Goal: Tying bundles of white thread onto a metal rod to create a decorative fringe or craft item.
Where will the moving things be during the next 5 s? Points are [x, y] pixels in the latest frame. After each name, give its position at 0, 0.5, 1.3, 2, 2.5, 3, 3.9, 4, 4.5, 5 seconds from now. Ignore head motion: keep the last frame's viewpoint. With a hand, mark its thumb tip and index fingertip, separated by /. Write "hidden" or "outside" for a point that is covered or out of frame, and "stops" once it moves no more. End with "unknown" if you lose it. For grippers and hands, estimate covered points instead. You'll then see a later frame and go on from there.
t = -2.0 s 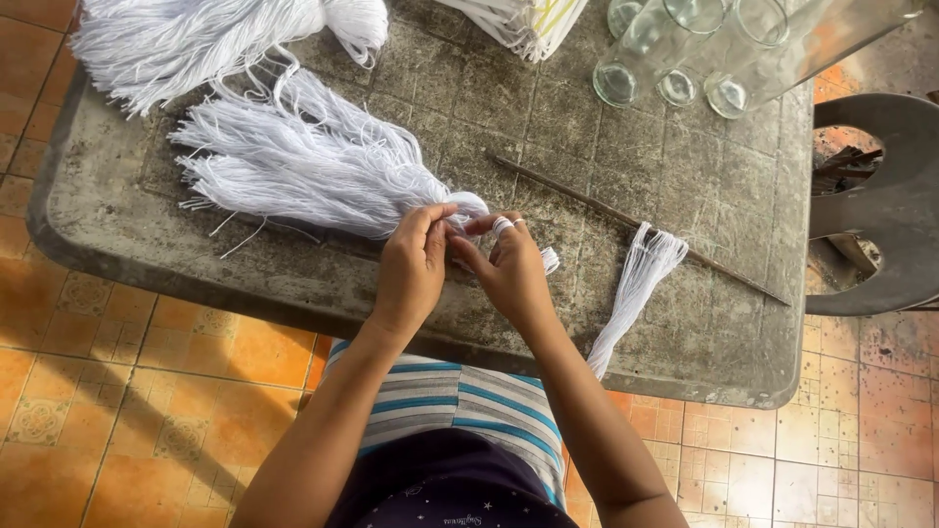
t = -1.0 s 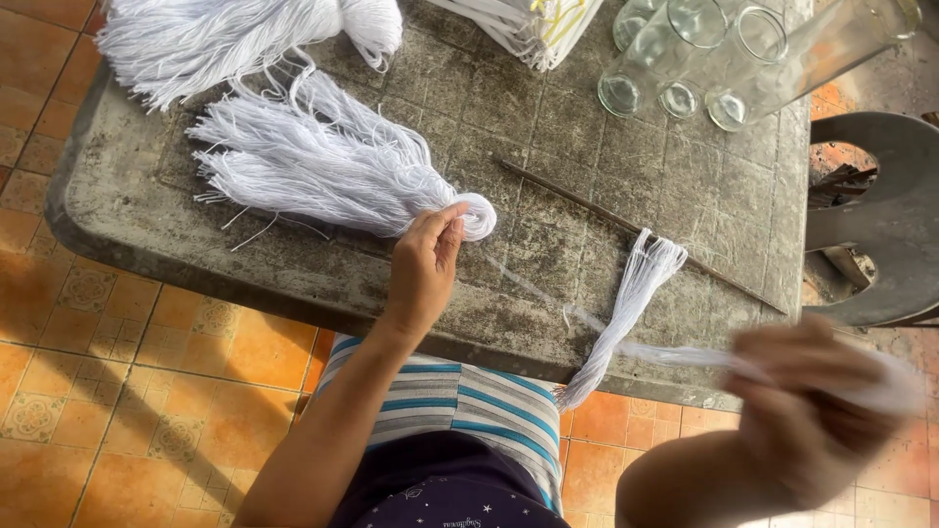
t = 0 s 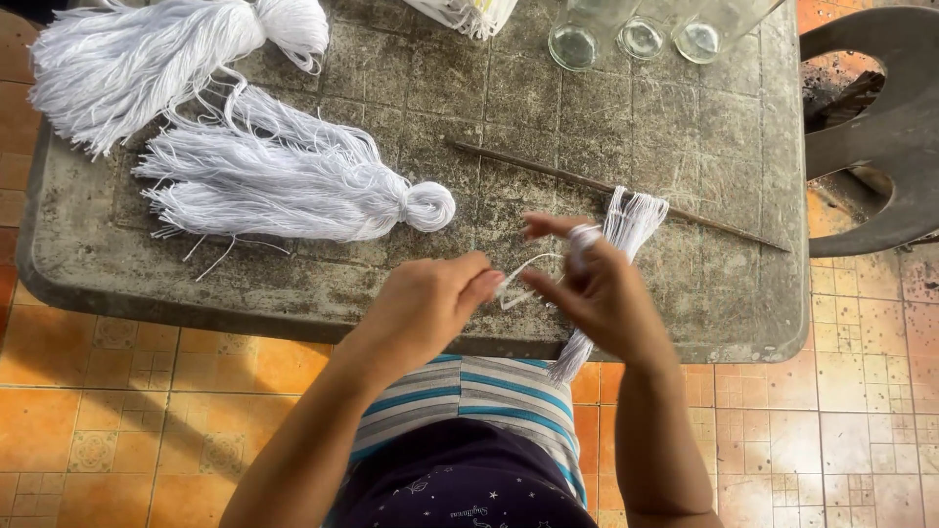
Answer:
small looped bunch of white threads: [578, 246] [544, 249] [520, 286] [524, 282] [530, 276] [529, 278] [523, 281] [519, 284] [551, 279] [527, 253]
left hand: [495, 281]/[487, 300] [488, 278]/[498, 303] [491, 286]/[512, 298] [482, 280]/[486, 289] [483, 305]/[484, 301] [485, 278]/[480, 281] [480, 272]/[482, 260] [479, 268]/[480, 270] [463, 304]/[477, 319] [462, 275]/[465, 283]
right hand: [527, 277]/[527, 232] [514, 251]/[505, 277] [486, 293]/[496, 332] [504, 292]/[479, 289] [489, 284]/[488, 282] [478, 287]/[481, 289] [469, 291]/[475, 293] [466, 295]/[473, 297] [582, 221]/[573, 230] [478, 294]/[487, 246]

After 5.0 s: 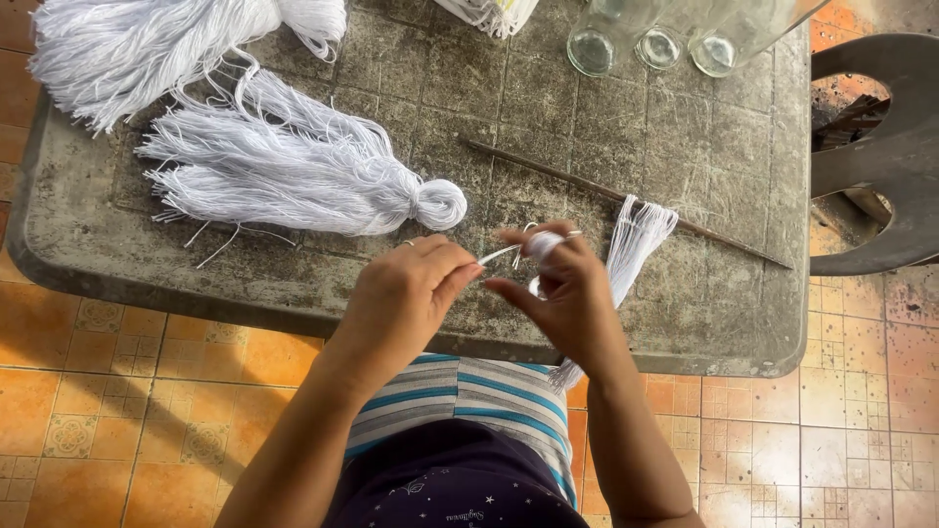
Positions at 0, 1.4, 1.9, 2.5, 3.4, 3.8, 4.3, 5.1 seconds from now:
small looped bunch of white threads: [541, 249] [541, 264] [556, 253] [535, 261] [538, 261] [530, 267] [510, 283] [522, 284]
left hand: [476, 267]/[478, 276] [503, 272]/[506, 267] [518, 280]/[505, 255] [493, 264]/[501, 256] [497, 270]/[495, 265] [494, 270]/[492, 267] [471, 253]/[465, 246] [471, 249]/[467, 235]
right hand: [489, 288]/[501, 240] [509, 281]/[511, 267] [503, 255]/[510, 253] [524, 261]/[517, 268] [523, 255]/[511, 264] [521, 261]/[510, 267] [516, 265]/[498, 270] [495, 270]/[496, 269]

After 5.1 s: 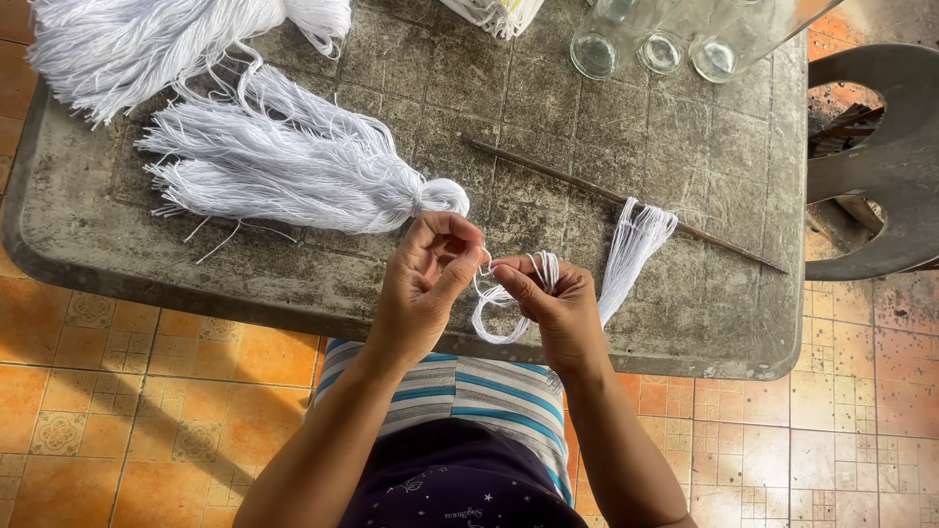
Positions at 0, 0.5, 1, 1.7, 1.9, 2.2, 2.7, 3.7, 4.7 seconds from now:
small looped bunch of white threads: [525, 285] [534, 264] [498, 290] [532, 269] [492, 256] [490, 258] [529, 258] [715, 251] [535, 260]
left hand: [476, 249]/[472, 235] [502, 268]/[508, 256] [462, 254]/[474, 213] [453, 256]/[449, 250] [441, 220]/[432, 210] [446, 221]/[445, 226] [433, 212]/[444, 197] [485, 290]/[496, 319] [425, 239]/[417, 216]
right hand: [499, 270]/[498, 270] [489, 279]/[487, 262] [525, 242]/[466, 250] [499, 209]/[492, 206] [452, 224]/[446, 217] [467, 205]/[453, 225] [519, 205]/[509, 215] [672, 227]/[672, 220] [493, 258]/[487, 268]

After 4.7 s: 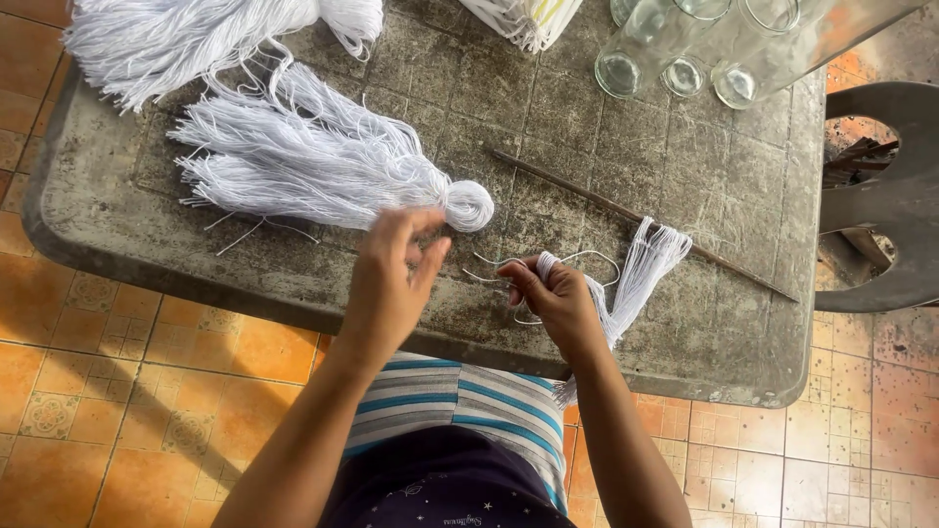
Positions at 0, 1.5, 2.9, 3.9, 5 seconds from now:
small looped bunch of white threads: [552, 270] [555, 272] [637, 247] [518, 233] [571, 256]
left hand: [445, 242]/[438, 218] [487, 251]/[491, 239] [456, 256]/[457, 266] [475, 248]/[476, 252] [541, 308]/[534, 287]
right hand: [510, 265]/[503, 276] [492, 270]/[508, 276] [601, 245]/[613, 234] [485, 252]/[490, 226] [534, 254]/[544, 254]

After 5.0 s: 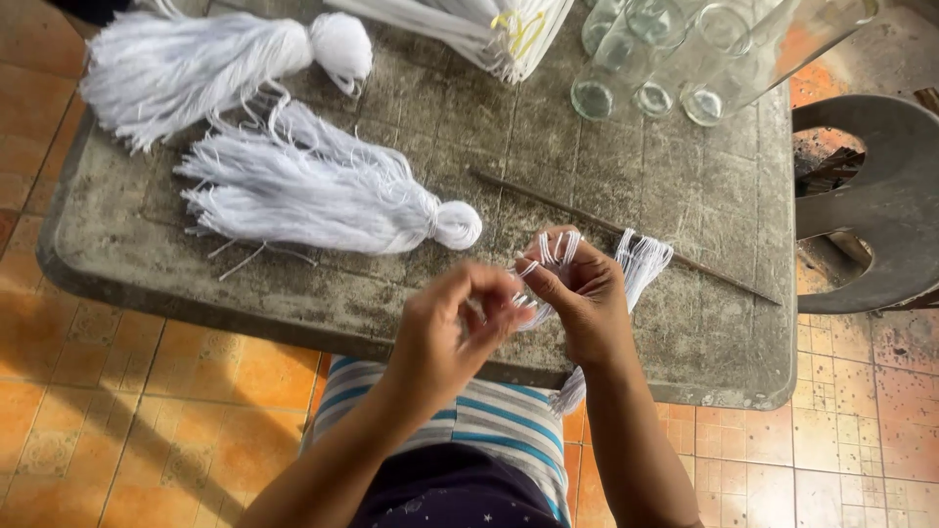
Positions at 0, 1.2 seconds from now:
small looped bunch of white threads: [549, 264] [517, 293]
left hand: [523, 312]/[515, 294] [497, 274]/[494, 276]
right hand: [515, 264]/[525, 264] [523, 262]/[512, 277]

